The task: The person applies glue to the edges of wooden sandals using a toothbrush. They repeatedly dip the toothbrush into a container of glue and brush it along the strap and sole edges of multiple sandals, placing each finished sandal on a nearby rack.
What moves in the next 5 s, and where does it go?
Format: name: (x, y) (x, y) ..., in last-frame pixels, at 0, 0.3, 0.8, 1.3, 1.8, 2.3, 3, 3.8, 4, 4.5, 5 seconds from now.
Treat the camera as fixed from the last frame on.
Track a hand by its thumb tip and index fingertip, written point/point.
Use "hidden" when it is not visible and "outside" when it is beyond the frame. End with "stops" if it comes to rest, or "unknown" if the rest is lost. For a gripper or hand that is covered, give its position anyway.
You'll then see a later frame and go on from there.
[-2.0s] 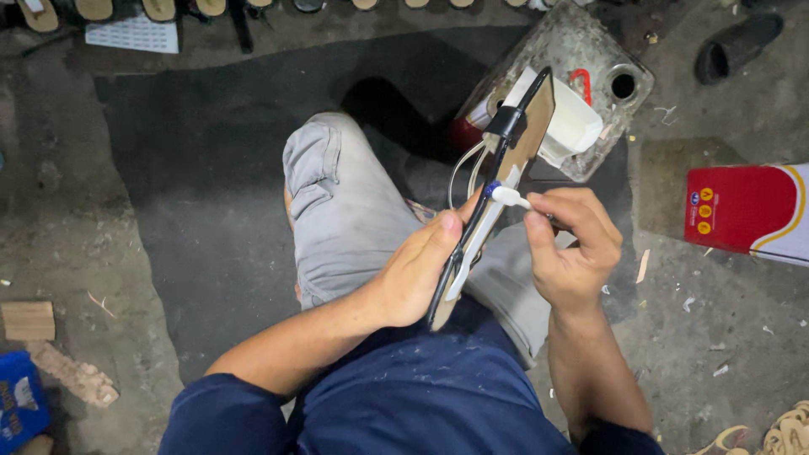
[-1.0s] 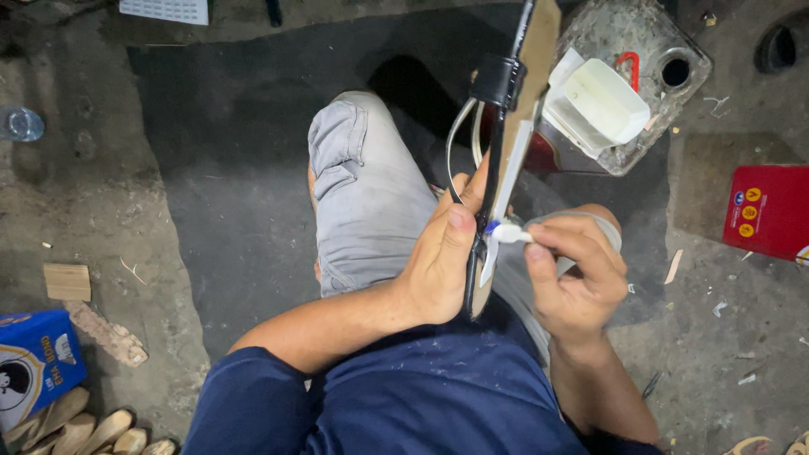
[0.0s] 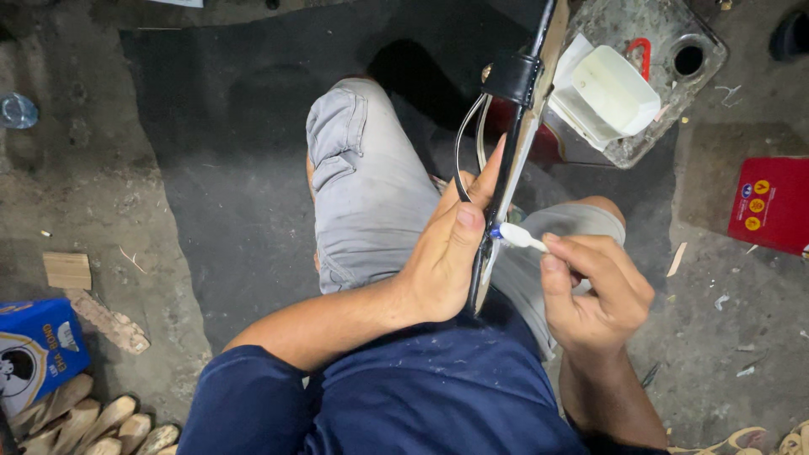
white and blue toothbrush: (546, 248) (520, 275) (531, 297) (637, 268) (667, 124) (666, 166) (535, 245) (545, 247) (548, 251) (570, 221) (592, 221)
black-strapped sandal with tan sole: (516, 154) (501, 149) (491, 144) (548, 177) (516, 173) (486, 156) (513, 161) (526, 199) (534, 199) (539, 232) (550, 266)
left hand: (471, 208)/(501, 146) (454, 200)/(488, 132) (442, 165)/(478, 122) (520, 222)/(518, 180) (513, 203)/(494, 163) (480, 192)/(464, 167) (494, 206)/(487, 215) (504, 236)/(508, 191) (512, 238)/(513, 181) (522, 280)/(537, 172) (530, 302)/(553, 172)
right hand: (549, 250)/(555, 239) (522, 271)/(529, 262) (507, 292)/(530, 268) (585, 223)/(613, 216) (659, 132)/(676, 115) (669, 171)/(674, 157) (531, 246)/(540, 233) (541, 249)/(553, 240) (545, 251)/(556, 242) (570, 225)/(583, 213) (589, 226)/(602, 213)

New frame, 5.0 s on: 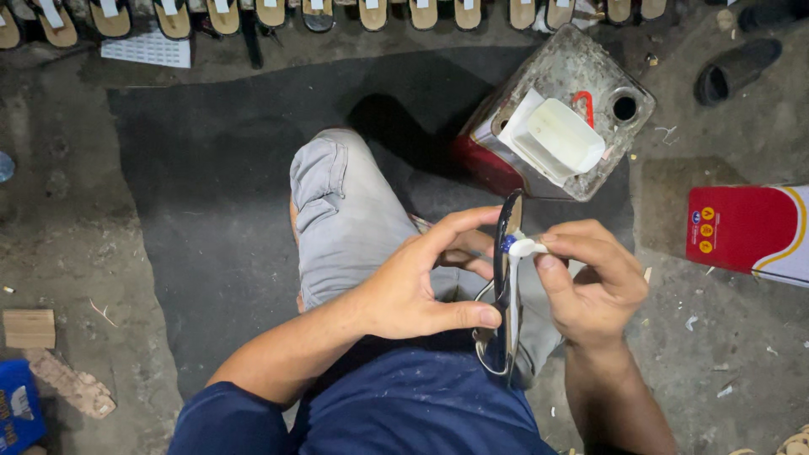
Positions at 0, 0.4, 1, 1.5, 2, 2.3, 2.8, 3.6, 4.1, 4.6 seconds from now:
white and blue toothbrush: (544, 248) (553, 252) (559, 262) (624, 161) (595, 211) (544, 253) (549, 247) (546, 245) (532, 253) (580, 218)
black-strapped sandal with tan sole: (508, 288) (512, 296) (512, 301) (468, 253) (479, 265) (499, 278) (500, 284) (503, 284) (497, 276) (467, 237)
left hand: (494, 322)/(503, 207) (492, 324)/(502, 208) (489, 316)/(504, 204) (439, 211)/(451, 219) (448, 234)/(458, 237) (472, 255)/(474, 256) (473, 261)/(478, 263) (477, 272)/(476, 275) (472, 260)/(476, 263) (430, 205)/(458, 207)
right hand: (542, 252)/(551, 240) (555, 255)/(564, 242) (577, 272)/(578, 254) (616, 159)/(621, 150) (598, 220)/(601, 207) (552, 258)/(559, 247) (556, 251)/(560, 239) (550, 247)/(558, 239) (535, 254)/(543, 244) (580, 225)/(584, 217)

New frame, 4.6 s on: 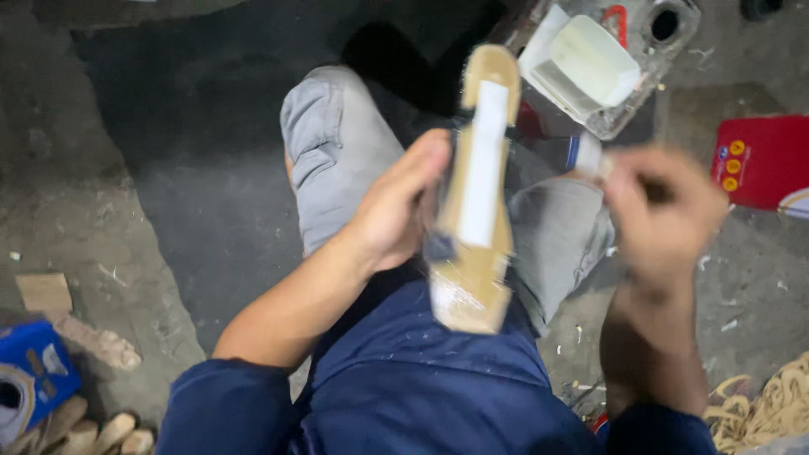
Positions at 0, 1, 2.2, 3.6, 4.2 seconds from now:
white and blue toothbrush: (609, 167) (544, 190) (521, 233) (778, 141) outside
black-strapped sandal with tan sole: (477, 190) (489, 182) (511, 161) (591, 166) (698, 122)
left hand: (434, 153)/(467, 154) (454, 169)/(477, 160) (476, 158)/(501, 145) (562, 213)/(580, 185) (578, 175)/(673, 62)
right hand: (609, 175)/(615, 165) (550, 199)/(555, 183) (519, 235)/(528, 225) (708, 182)/(691, 139) outside

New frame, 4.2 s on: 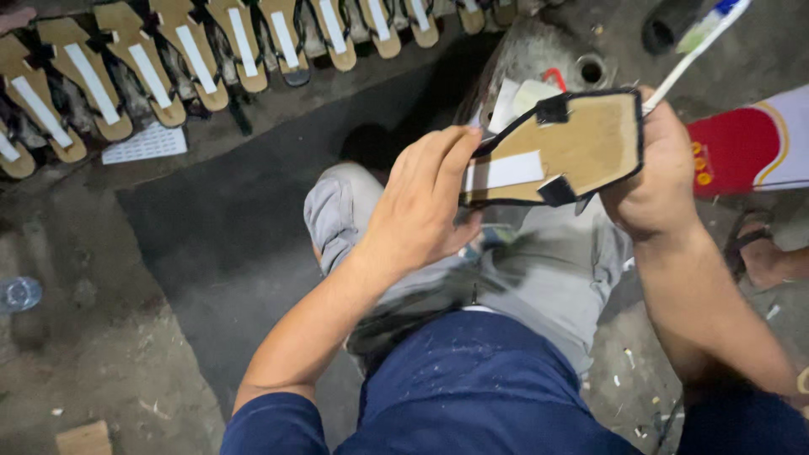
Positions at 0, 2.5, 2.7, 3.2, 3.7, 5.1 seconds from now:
white and blue toothbrush: (670, 78) hidden (482, 175) (490, 239) (522, 208) (469, 237)
black-strapped sandal with tan sole: hidden hidden (160, 59) (440, 200) (418, 227) (431, 215)
right hand: (594, 144)/(608, 110) (500, 171)/(495, 160) (452, 183)/(447, 173) (458, 262)/(478, 250) (527, 218)/(532, 208) (470, 245)/(473, 231)

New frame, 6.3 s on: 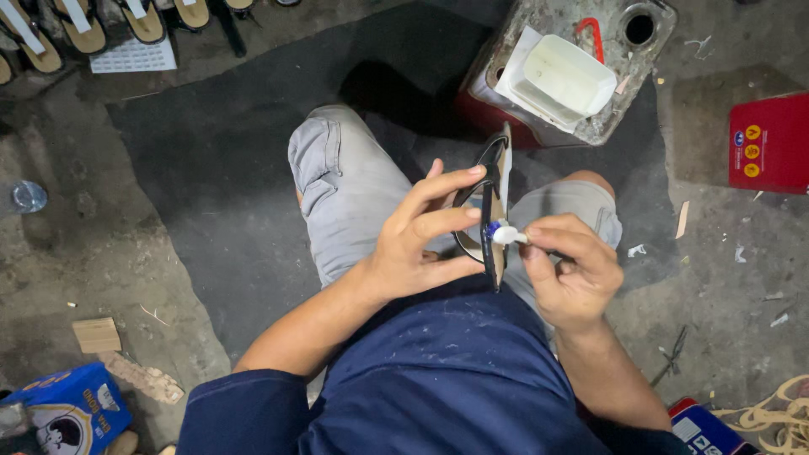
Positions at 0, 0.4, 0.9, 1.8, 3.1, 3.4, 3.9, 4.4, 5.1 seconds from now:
white and blue toothbrush: (526, 239) (543, 237) (534, 260) (545, 254) (533, 218) (551, 205) (623, 99) (586, 191) (552, 233)
black-strapped sandal with tan sole: (496, 212) (506, 237) (503, 229) (511, 292) (424, 264) (439, 269) (459, 277) (481, 269) (505, 289)
left hand: (487, 271)/(476, 213) (491, 288)/(485, 215) (496, 290)/(484, 192) (481, 317)/(499, 202) (406, 179)/(441, 192) (434, 185)/(457, 175) (435, 204)/(460, 176) (454, 207)/(466, 166) (489, 242)/(498, 185)
right hand: (528, 242)/(535, 232) (544, 244)/(554, 235) (535, 259)/(545, 251) (553, 252)/(560, 241) (532, 223)/(534, 211) (548, 210)/(550, 198) (605, 98)/(609, 90) (586, 194)/(589, 181) (558, 236)/(563, 226)

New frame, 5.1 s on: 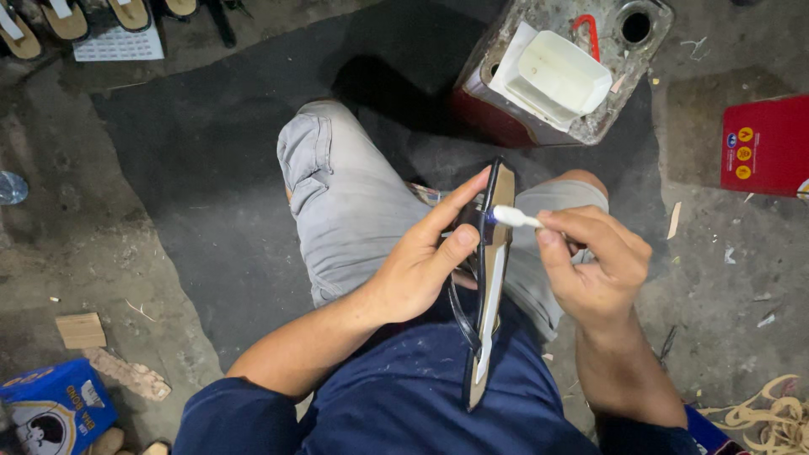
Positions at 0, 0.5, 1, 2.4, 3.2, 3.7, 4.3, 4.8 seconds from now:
white and blue toothbrush: (538, 224) (532, 242) (531, 234) (630, 72) (536, 167) (507, 215) (494, 240) (496, 261)
black-strapped sandal with tan sole: (489, 281) (488, 268) (482, 270) (427, 167) (483, 196) (473, 179) (456, 171) (440, 164)
left hand: (473, 233)/(484, 174) (464, 219)/(470, 156) (457, 219)/(469, 160) (389, 169)/(442, 175) (434, 213)/(485, 194) (426, 221)/(465, 169) (420, 228)/(445, 163) (409, 214)/(431, 148)
right hand: (545, 226)/(550, 217) (534, 241)/(540, 232) (531, 234)/(538, 228) (617, 76)/(619, 65) (538, 179)/(541, 166) (513, 219)/(516, 210) (500, 242)/(506, 234) (502, 262)/(502, 253)

